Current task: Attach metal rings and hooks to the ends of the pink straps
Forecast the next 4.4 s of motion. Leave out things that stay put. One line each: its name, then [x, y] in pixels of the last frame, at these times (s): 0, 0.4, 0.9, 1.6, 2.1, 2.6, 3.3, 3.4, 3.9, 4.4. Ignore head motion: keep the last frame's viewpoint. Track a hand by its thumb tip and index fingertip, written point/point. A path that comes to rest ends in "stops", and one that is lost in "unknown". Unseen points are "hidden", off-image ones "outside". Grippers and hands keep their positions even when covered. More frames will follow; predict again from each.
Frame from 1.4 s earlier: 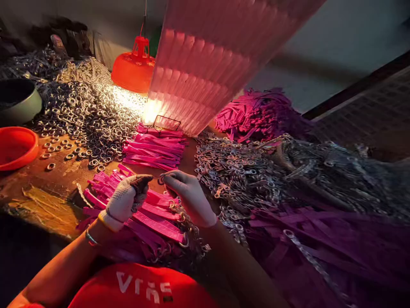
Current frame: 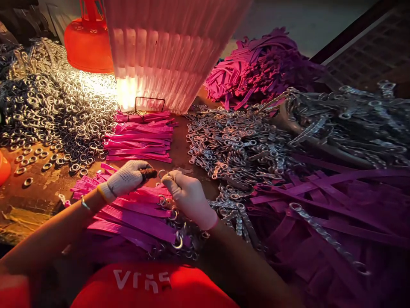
metal hook with ring: [163, 175] [177, 179] [180, 185] [152, 204] [149, 206] [162, 201] hidden hidden hidden hidden
pink strap: hidden hidden [149, 150] [156, 180] [155, 182] [134, 193] hidden hidden hidden hidden
metal hook: hidden hidden hidden hidden hidden hidden hidden [196, 158] [154, 207] [160, 210]
left hand: [155, 173]/[149, 181] [171, 149]/[168, 148] [168, 156]/[164, 157] [154, 210]/[153, 216] [153, 214]/[150, 219] [106, 200]/[116, 198] [155, 199]/[163, 190] [155, 204]/[162, 190] [160, 225]/[165, 197] [158, 213]/[155, 222]
right hand: [164, 179]/[167, 190] [179, 181]/[172, 182] [185, 187]/[177, 179] [163, 204]/[156, 198] [156, 215]/[154, 199] [153, 215]/[164, 207] unknown

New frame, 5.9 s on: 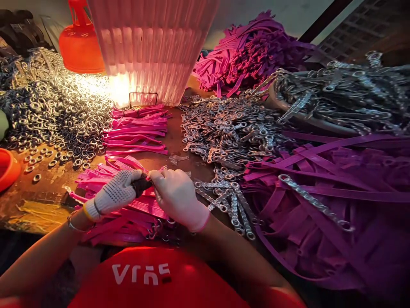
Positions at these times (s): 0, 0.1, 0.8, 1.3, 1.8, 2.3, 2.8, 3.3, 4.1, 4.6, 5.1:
bunch of metal rings: hidden hidden hidden [112, 182] [132, 187] [130, 199] [123, 187] [118, 178] [116, 173] [88, 178] hidden
metal hook: [149, 178] [149, 182] [149, 191] hidden hidden hidden hidden hidden hidden hidden hidden
pink strap: [160, 170] [160, 171] [143, 183] hidden hidden hidden hidden hidden hidden hidden hidden
metal hook: hidden hidden hidden [188, 148] [170, 156] [157, 169] [150, 180] [144, 148] [143, 168] [127, 246] [147, 179]
pink strap: hidden hidden hidden hidden hidden hidden hidden [128, 151] [133, 163] [120, 198] [127, 224]
left hand: [147, 186]/[145, 192] [147, 190]/[148, 197] [142, 195]/[145, 200] [125, 161]/[134, 165] [148, 170]/[155, 174] [147, 175]/[149, 183] [146, 185]/[147, 185] [126, 161]/[129, 156] [121, 158]/[118, 159] [103, 152]/[112, 150] [140, 180]/[135, 193]
right hand: [155, 180]/[152, 178] [156, 184]/[151, 178] [151, 195]/[153, 191] [191, 148]/[193, 146] [172, 153]/[167, 150] [155, 179]/[153, 163] [149, 183]/[145, 182] [143, 149]/[146, 157] [143, 168]/[149, 173] [130, 243]/[116, 246] [151, 182]/[149, 180]

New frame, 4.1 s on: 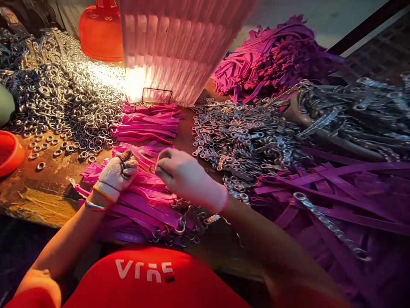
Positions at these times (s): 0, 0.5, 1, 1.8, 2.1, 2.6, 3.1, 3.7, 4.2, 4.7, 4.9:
bunch of metal rings: [124, 169] [97, 174] hidden hidden hidden [128, 184] [152, 192] hidden hidden hidden [125, 195]
metal hook: [154, 169] [139, 254] [158, 181] [157, 193] [167, 198] hidden hidden hidden hidden hidden hidden
pink strap: [143, 162] [132, 200] [135, 226] [135, 230] [141, 192] hidden hidden hidden hidden hidden hidden
metal hook: hidden hidden hidden hidden hidden [195, 149] [166, 169] [161, 185] [160, 197] [151, 181] [142, 174]
left hand: [130, 155]/[128, 155] [116, 147]/[125, 147] [151, 181]/[145, 195] [159, 195]/[157, 203] unknown
right hand: [155, 169]/[159, 174] [142, 251]/[128, 253] [162, 184]/[159, 182] [164, 198]/[165, 195] [158, 209]/[171, 204] [198, 153]/[193, 152] [170, 174]/[162, 162] [164, 186]/[153, 175] [164, 195]/[153, 189] [158, 188]/[157, 191] [140, 177]/[147, 177]

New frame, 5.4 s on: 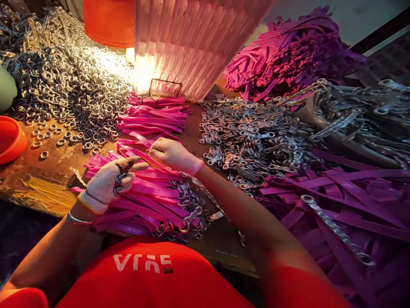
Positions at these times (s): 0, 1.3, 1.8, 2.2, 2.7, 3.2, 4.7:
bunch of metal rings: [119, 182] hidden hidden hidden [129, 166] [143, 186] hidden
metal hook: [149, 151] [165, 192] [158, 197] [181, 187] hidden hidden hidden
pink strap: [141, 155] [177, 235] [171, 238] [160, 200] hidden hidden hidden
metal hook: hidden hidden hidden hidden hidden [212, 145] [170, 183]
left hand: [130, 164]/[139, 161] [165, 203]/[166, 207] [161, 202]/[159, 210] [92, 187]/[106, 161] [137, 150]/[148, 147] [154, 161]/[160, 164] [163, 191]/[163, 191]
right hand: [149, 153]/[151, 157] [174, 193]/[166, 187] [163, 201]/[163, 196] [171, 197]/[180, 190] [218, 130]/[219, 131] [219, 140]/[218, 136] [171, 186]/[162, 171]

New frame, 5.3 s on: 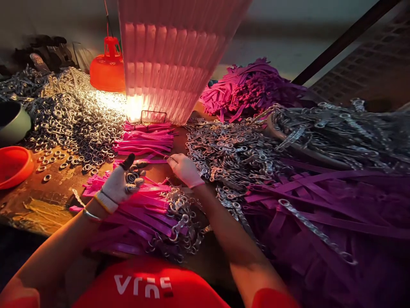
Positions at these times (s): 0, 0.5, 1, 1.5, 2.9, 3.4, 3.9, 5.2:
bunch of metal rings: [131, 179] hidden hidden hidden hidden [134, 205] hidden hidden
metal hook: [167, 158] [165, 164] [160, 206] [158, 215] [173, 213] hidden hidden hidden
pink strap: [146, 161] [157, 165] [145, 194] [148, 217] [136, 197] hidden hidden hidden
metal hook: hidden hidden hidden hidden hidden [199, 168] [158, 198] [172, 193]
left hand: [136, 158]/[145, 166] [153, 171]/[157, 161] [144, 207]/[145, 214] [156, 220]/[147, 237] unknown
right hand: [168, 160]/[166, 163] [167, 164]/[164, 170] [166, 211]/[156, 201] [161, 216]/[156, 209] [165, 228]/[177, 220] [200, 166]/[198, 166] [165, 201]/[154, 195] [174, 195]/[174, 198]

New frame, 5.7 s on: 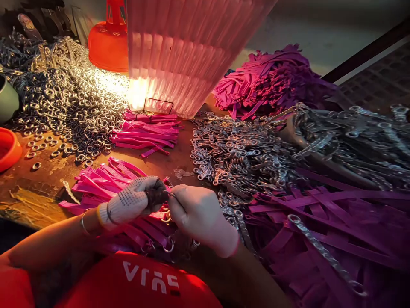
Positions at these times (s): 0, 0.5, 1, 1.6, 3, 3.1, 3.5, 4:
bunch of metal rings: hidden hidden hidden hidden [123, 199] [120, 205] [123, 219] hidden
metal hook: [170, 193] [163, 154] [179, 170] [162, 187] [171, 177] stops
pink strap: hidden hidden [145, 147] [142, 167] [134, 162] stops
metal hook: hidden hidden hidden hidden [193, 173] [189, 174] [159, 190] [162, 188]
left hand: [165, 195]/[161, 200] [155, 168]/[158, 173] [170, 156]/[165, 159] [157, 194]/[155, 199] [136, 180]/[147, 179] [137, 186]/[148, 182] [142, 201]/[150, 201] [150, 194]/[154, 195]
right hand: [171, 197]/[173, 206] [165, 155]/[163, 159] [180, 170]/[176, 167] [167, 187]/[162, 181] [198, 174]/[197, 175] [196, 173]/[195, 174] [158, 195]/[155, 176] [172, 193]/[166, 185]

